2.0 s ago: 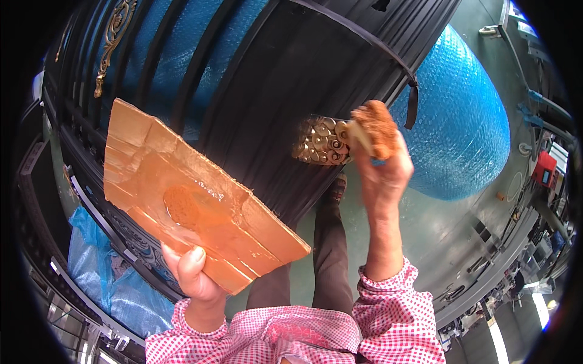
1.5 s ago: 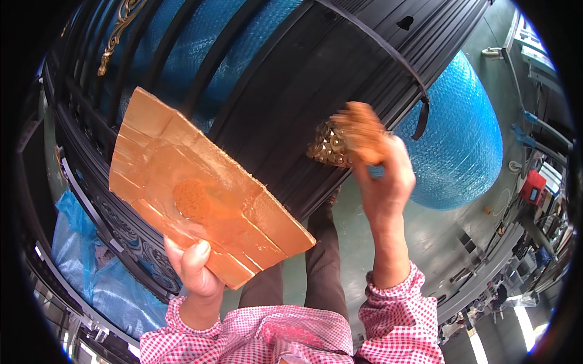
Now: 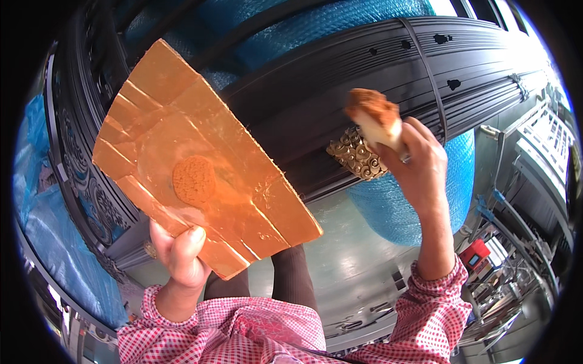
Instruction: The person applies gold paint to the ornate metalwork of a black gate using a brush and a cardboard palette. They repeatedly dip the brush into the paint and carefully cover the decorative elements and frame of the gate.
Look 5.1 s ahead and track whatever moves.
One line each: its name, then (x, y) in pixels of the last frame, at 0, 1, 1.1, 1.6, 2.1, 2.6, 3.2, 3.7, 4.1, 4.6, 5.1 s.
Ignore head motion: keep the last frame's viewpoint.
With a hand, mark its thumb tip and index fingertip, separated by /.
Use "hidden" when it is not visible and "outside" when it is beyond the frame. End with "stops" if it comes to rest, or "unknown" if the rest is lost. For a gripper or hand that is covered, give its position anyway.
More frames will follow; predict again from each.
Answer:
gold-painted cardboard palette: (196, 164) (203, 221) (200, 222) (200, 224) (200, 223) (210, 223) (262, 222) (467, 289) (480, 289) (512, 260) (519, 230)
paint-stained sponge: (375, 121) (337, 131) (340, 123) (327, 131) (400, 171) (380, 178) (420, 235) (494, 307) (489, 299) (515, 274) (549, 227)
left hand: (191, 236)/(168, 176) (215, 280)/(184, 235) (213, 280)/(184, 235) (212, 282)/(182, 238) (209, 282)/(182, 237) (214, 283)/(189, 229) (248, 299)/(219, 235) (442, 320)/(452, 298) (466, 309)/(472, 294) (503, 276)/(506, 264) (513, 249)/(513, 236)
right hand: (382, 150)/(397, 146) (356, 146)/(366, 137) (355, 146)/(365, 137) (349, 140)/(355, 128) (390, 182)/(398, 164) (378, 180)/(391, 172) (407, 235)/(419, 228) (480, 314)/(491, 304) (485, 304)/(492, 302) (514, 275)/(520, 274) (545, 234)/(547, 222)

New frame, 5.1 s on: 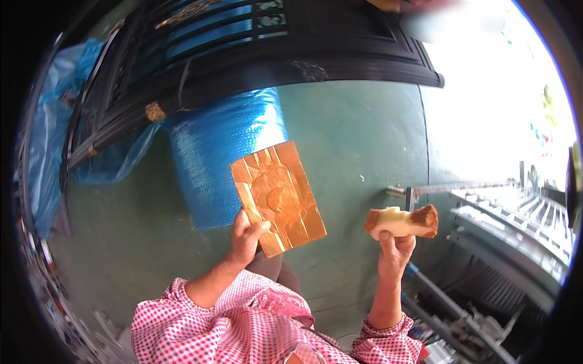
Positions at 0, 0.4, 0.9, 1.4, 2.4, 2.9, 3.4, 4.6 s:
gold-painted cardboard palette: (277, 197) (269, 156) (284, 124) (275, 104) (288, 118) (280, 111) (257, 118) (249, 107)
paint-stained sponge: (401, 223) (399, 141) (370, 58) (327, 40) (291, 62) (302, 59) (304, 58) (331, 57)
left hand: (266, 224)/(264, 203) (266, 183)/(256, 164) (294, 146)/(273, 135) (292, 118)/(274, 113) (304, 119)/(293, 125) (295, 111)/(286, 116) (272, 122)/(258, 124) (260, 114)/(230, 114)
right hand: (385, 233)/(392, 216) (390, 152)/(387, 140) (369, 68)/(361, 63) (329, 47)/(324, 45) (300, 67)/(293, 65) (309, 64)/(303, 60) (303, 69)/(308, 59) (330, 67)/(328, 58)

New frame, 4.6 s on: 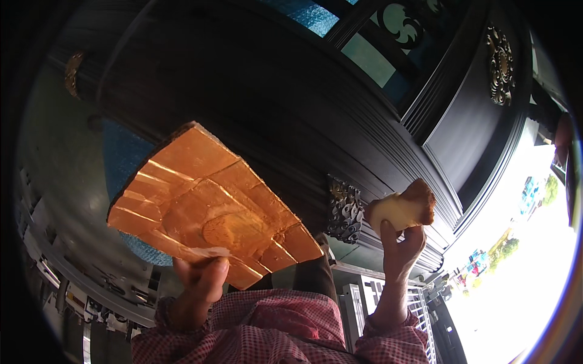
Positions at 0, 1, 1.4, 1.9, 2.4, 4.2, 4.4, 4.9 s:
gold-painted cardboard palette: (211, 209) (221, 215) (221, 225) (219, 230) (222, 239) (243, 289) stops
paint-stained sponge: (401, 208) (391, 191) (416, 203) (382, 177) (392, 181) (354, 170) (344, 155) (347, 215)
left hand: (219, 264)/(173, 217) (228, 270)/(186, 224) (229, 276)/(194, 242) (228, 279)/(191, 241) (237, 288)/(199, 254) (262, 319)/(246, 305) (263, 316)/(254, 305) (262, 317)/(254, 309)
right hand: (381, 221)/(397, 203) (375, 208)/(384, 197) (407, 225)/(390, 196) (381, 196)/(366, 175) (380, 202)/(381, 181) (345, 190)/(354, 176) (345, 183)/(355, 175) (344, 228)/(350, 212)

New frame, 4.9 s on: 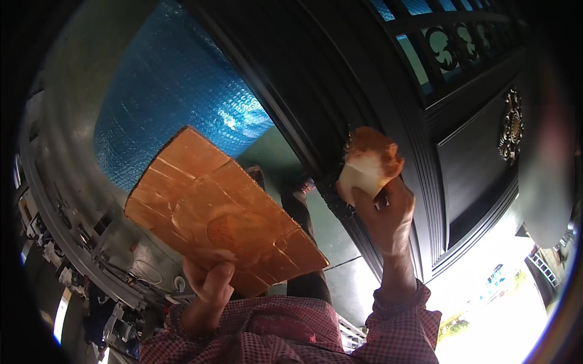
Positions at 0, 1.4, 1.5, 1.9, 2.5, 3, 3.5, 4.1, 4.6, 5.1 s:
gold-painted cardboard palette: (219, 214) (202, 219) (206, 220) (221, 238) (265, 256) (262, 233) (248, 194) (243, 174) (247, 172) (250, 173)
paint-stained sponge: (369, 167) (404, 185) (404, 157) (381, 172) (385, 199) (401, 191) (398, 188) (404, 163) (380, 198) (357, 193)
left hand: (222, 265)/(217, 248) (200, 272)/(193, 248) (201, 272)/(193, 246) (225, 282)/(218, 262) (270, 294)/(252, 265) (267, 264)/(252, 242) (253, 218)/(245, 203) (249, 191)/(241, 180) (250, 190)/(242, 178) (254, 191)/(245, 178)
right hand: (362, 181)/(373, 166) (375, 202)/(390, 197) (383, 185)/(395, 185) (380, 180)/(386, 165) (387, 192)/(380, 170) (402, 209)/(381, 161) (425, 195)/(384, 163) (392, 176)/(389, 154) (377, 198)/(375, 188) (375, 187)/(370, 186)

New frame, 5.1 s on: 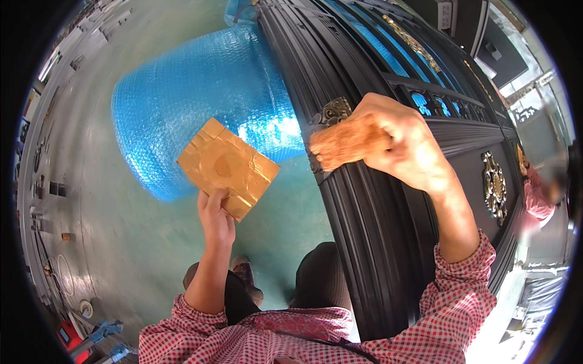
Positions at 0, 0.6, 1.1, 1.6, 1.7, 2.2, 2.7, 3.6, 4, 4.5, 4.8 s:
gold-painted cardboard palette: (227, 168) (232, 167) (233, 165) (233, 163) (232, 163) (227, 164) (222, 162) (223, 158) stops
paint-stained sponge: (348, 143) (369, 75) (345, 78) (312, 101) (317, 93) (291, 125) (280, 137) (286, 171) (303, 161) (306, 183) (311, 181)
left hand: (220, 189)/(218, 174) (225, 188)/(222, 171) (226, 186)/(224, 169) (227, 185)/(225, 166) (228, 185)/(225, 166) (224, 184)/(222, 168) (221, 182)/(218, 165) (222, 178)/(219, 161) stops
right hand: (368, 134)/(363, 119) (363, 109)/(366, 97) (353, 105)/(363, 95) (334, 116)/(342, 106) (334, 116)/(340, 109) (323, 126)/(323, 118) (316, 135)/(315, 127) (324, 155)/(323, 144) (339, 148)/(333, 144) (342, 151)/(333, 144) (346, 149)/(338, 140)

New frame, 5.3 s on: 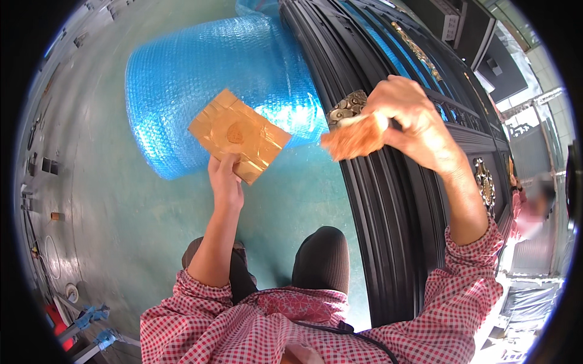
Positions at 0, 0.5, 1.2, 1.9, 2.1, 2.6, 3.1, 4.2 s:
paint-stained sponge: (355, 136) (380, 127) (369, 94) (307, 114) (316, 94) (316, 146) (347, 120) (343, 157)
right hand: (379, 125)/(378, 114) (383, 125)/(388, 117) (377, 113)/(385, 100) (341, 119)/(339, 109) (343, 104)/(345, 97) (348, 144)/(351, 136) (367, 132)/(367, 123) (368, 149)/(369, 141)

